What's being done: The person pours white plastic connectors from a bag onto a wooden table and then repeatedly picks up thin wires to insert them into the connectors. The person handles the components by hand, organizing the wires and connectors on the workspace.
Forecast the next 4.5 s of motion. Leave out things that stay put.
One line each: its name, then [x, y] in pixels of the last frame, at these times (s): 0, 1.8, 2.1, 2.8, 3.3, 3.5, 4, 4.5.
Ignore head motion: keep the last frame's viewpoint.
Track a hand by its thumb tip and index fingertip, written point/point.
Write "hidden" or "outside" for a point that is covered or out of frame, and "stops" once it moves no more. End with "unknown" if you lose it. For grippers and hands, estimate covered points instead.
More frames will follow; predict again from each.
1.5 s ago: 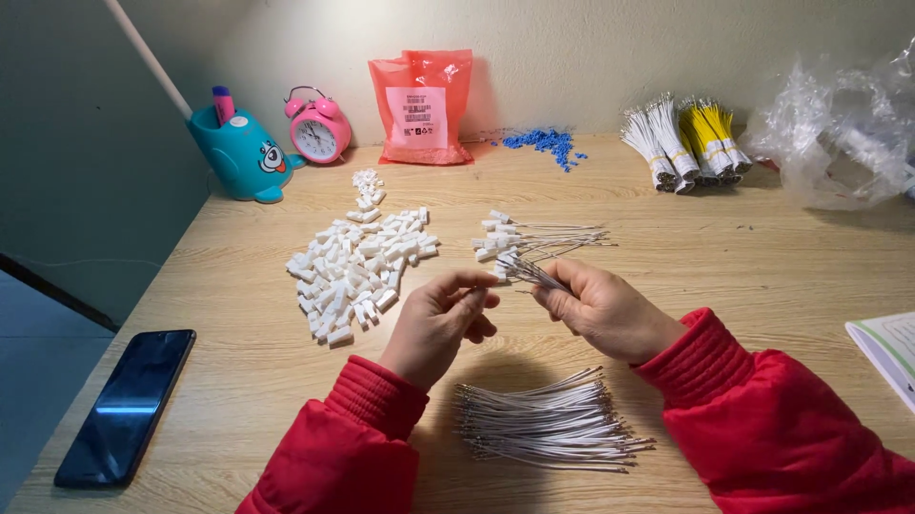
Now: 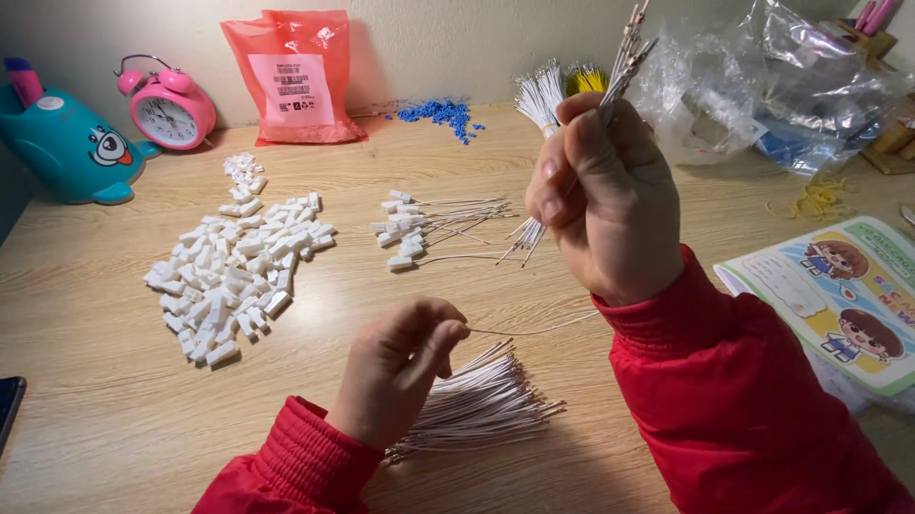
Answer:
bunch of thin white wires: [579, 150] hidden hidden outside outside outside outside outside
white plastic connector: hidden hidden hidden [663, 340] [649, 343] [643, 344] hidden hidden
left hand: [453, 325]/[456, 334] [753, 322]/[752, 318] [770, 352]/[767, 357] [719, 341]/[724, 332] [700, 340]/[703, 344] [694, 345]/[700, 346] [688, 343]/[692, 357] [680, 348]/[663, 376]

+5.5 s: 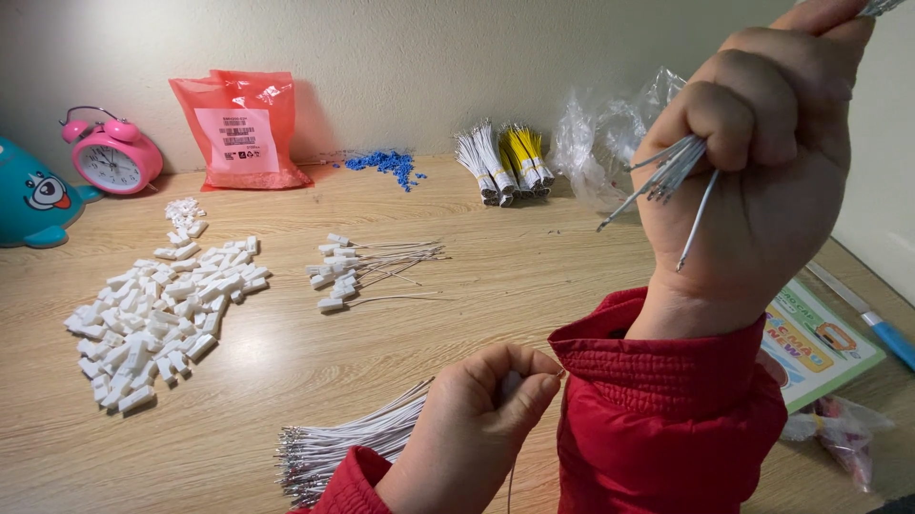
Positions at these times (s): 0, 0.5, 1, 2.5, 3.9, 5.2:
bunch of thin white wires: [693, 150] [686, 156] [616, 174] [628, 163] [637, 157] [608, 148]
single thin white wire: [512, 478] [530, 464] hidden [535, 453] [545, 457] [556, 443]
left hand: [556, 380]/[558, 382] [553, 369]/[555, 386] [537, 374]/[534, 374] [538, 373]/[543, 366] [534, 362]/[552, 363] [526, 347]/[533, 346]
right hand: [834, 53]/[895, 9] [833, 38]/outside [783, 33]/outside [796, 32]/outside [798, 30]/[796, 4] [727, 31]/[715, 2]

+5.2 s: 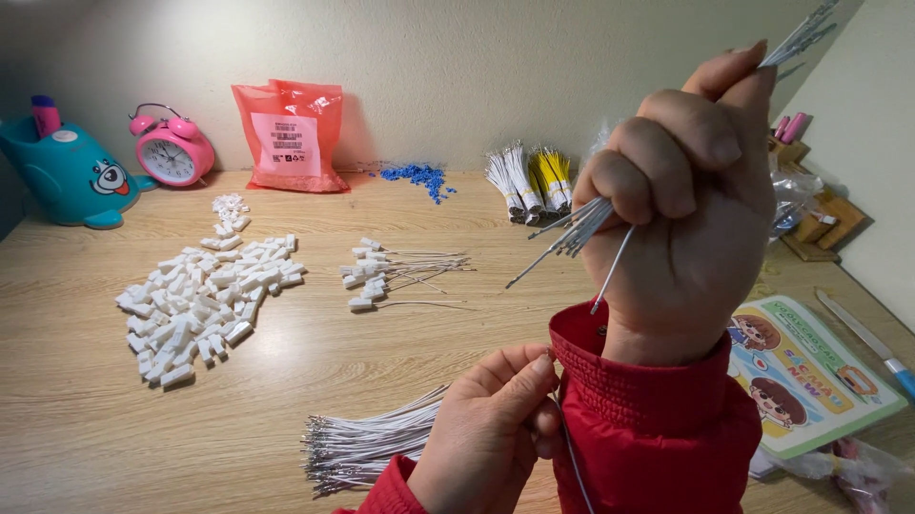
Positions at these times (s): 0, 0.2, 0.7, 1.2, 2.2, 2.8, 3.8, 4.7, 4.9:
bunch of thin white wires: [643, 178] [610, 179] [613, 142] [377, 265] [332, 307] [364, 296] [362, 280] [359, 284] [356, 285]
single thin white wire: [572, 454] [558, 462] [477, 416] [356, 376] hidden hidden hidden hidden hidden
left hand: [548, 359]/[555, 360] [545, 344]/[553, 348] [460, 326]/[464, 316] [363, 291]/[361, 288] [343, 322]/[349, 322] [328, 313]/[335, 305] [321, 306]/[331, 286] [308, 296]/[313, 291] [306, 296]/[309, 293]
right hand: [759, 84]/[749, 60] [695, 104]/[682, 83] [593, 122]/[568, 108] [367, 280]/[386, 299] [338, 308]/[336, 309] [365, 303]/[370, 304] [351, 296]/[350, 302] [355, 298]/[358, 310] [351, 296]/[356, 309]

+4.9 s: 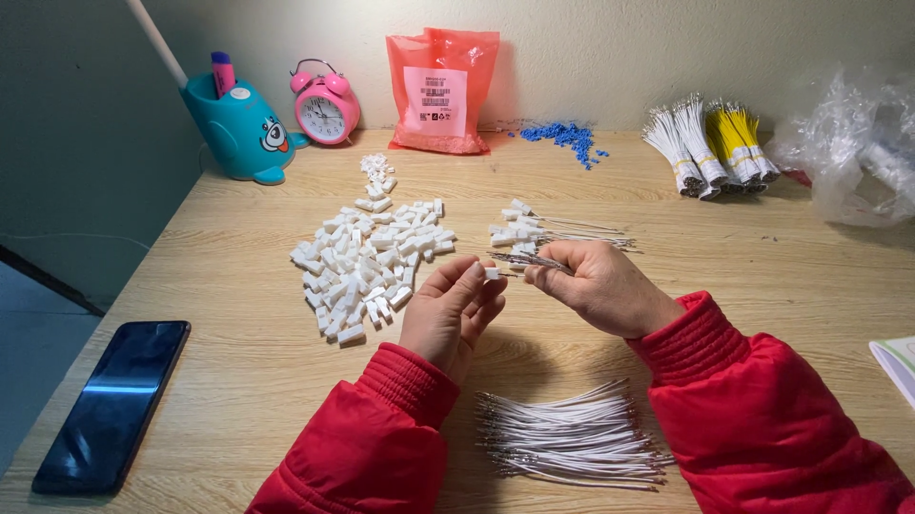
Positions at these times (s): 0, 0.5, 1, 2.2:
bunch of thin white wires: [538, 261] [539, 265] [533, 271] [551, 224]
white plastic connector: [492, 274] [497, 275] [503, 281] [513, 270]
left hand: [480, 267]/[477, 264] [485, 269]/[481, 267] [495, 276]/[488, 274] [420, 240]/[422, 245]
right hand: [532, 273]/[536, 288] [537, 280]/[541, 292] [529, 283]/[526, 288] [550, 239]/[552, 242]

